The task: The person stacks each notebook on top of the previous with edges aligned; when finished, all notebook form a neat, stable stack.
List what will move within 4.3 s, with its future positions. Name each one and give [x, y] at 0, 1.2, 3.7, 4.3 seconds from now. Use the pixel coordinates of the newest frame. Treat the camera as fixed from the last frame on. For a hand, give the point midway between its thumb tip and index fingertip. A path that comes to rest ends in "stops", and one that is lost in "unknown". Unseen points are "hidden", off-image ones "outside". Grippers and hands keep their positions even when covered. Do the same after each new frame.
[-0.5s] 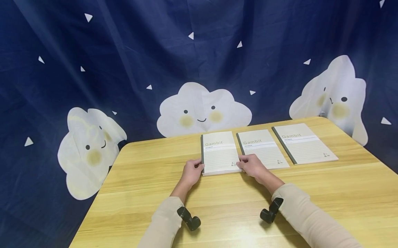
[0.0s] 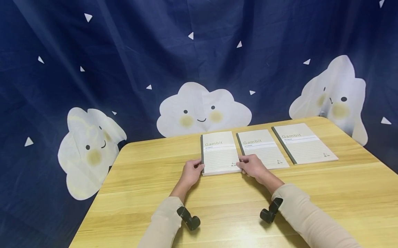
left hand: [202, 163] [212, 150] [298, 157] [296, 158]
right hand: [237, 160] [252, 149] [333, 149] [333, 150]

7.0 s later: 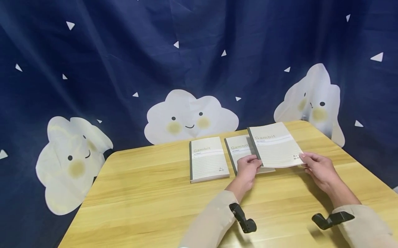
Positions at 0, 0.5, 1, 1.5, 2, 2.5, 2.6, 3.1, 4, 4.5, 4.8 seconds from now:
white Gambit notebook with dark spine: [274, 145] [257, 146] [235, 148] [216, 151] [208, 155] [208, 157] stops
left hand: [261, 160] [241, 161] [219, 164] [201, 167] [192, 168] [191, 171] [191, 171] [190, 171] [190, 172] [195, 163] [222, 157]
right hand: [301, 155] [279, 157] [256, 157] [236, 160] [225, 162] [225, 166] [225, 167] [224, 168] [226, 168] [239, 158] [248, 152]

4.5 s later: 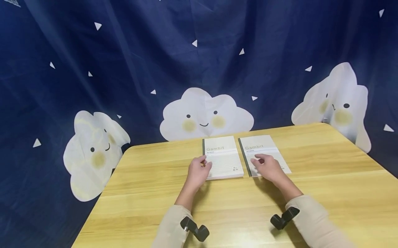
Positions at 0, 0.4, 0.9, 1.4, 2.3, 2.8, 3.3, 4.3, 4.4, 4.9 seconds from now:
left hand: [209, 161] [236, 157] [258, 157] [257, 158] [257, 156] [256, 155] [258, 156] [254, 158] [253, 158] [251, 156]
right hand: [253, 158] [263, 152] [277, 151] [282, 152] [283, 154] [285, 154] stops

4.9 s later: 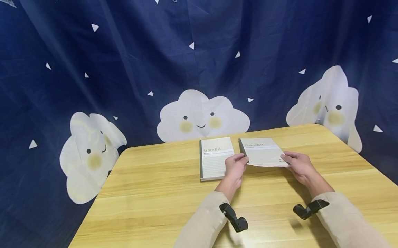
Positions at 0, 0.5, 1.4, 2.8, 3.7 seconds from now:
white Gambit notebook with dark spine: [262, 152] [261, 150] [241, 149] [219, 155] [218, 156]
left hand: [247, 156] [243, 155] [222, 159] [201, 166] [200, 166]
right hand: [282, 154] [280, 152] [260, 153] [235, 159] [234, 159]

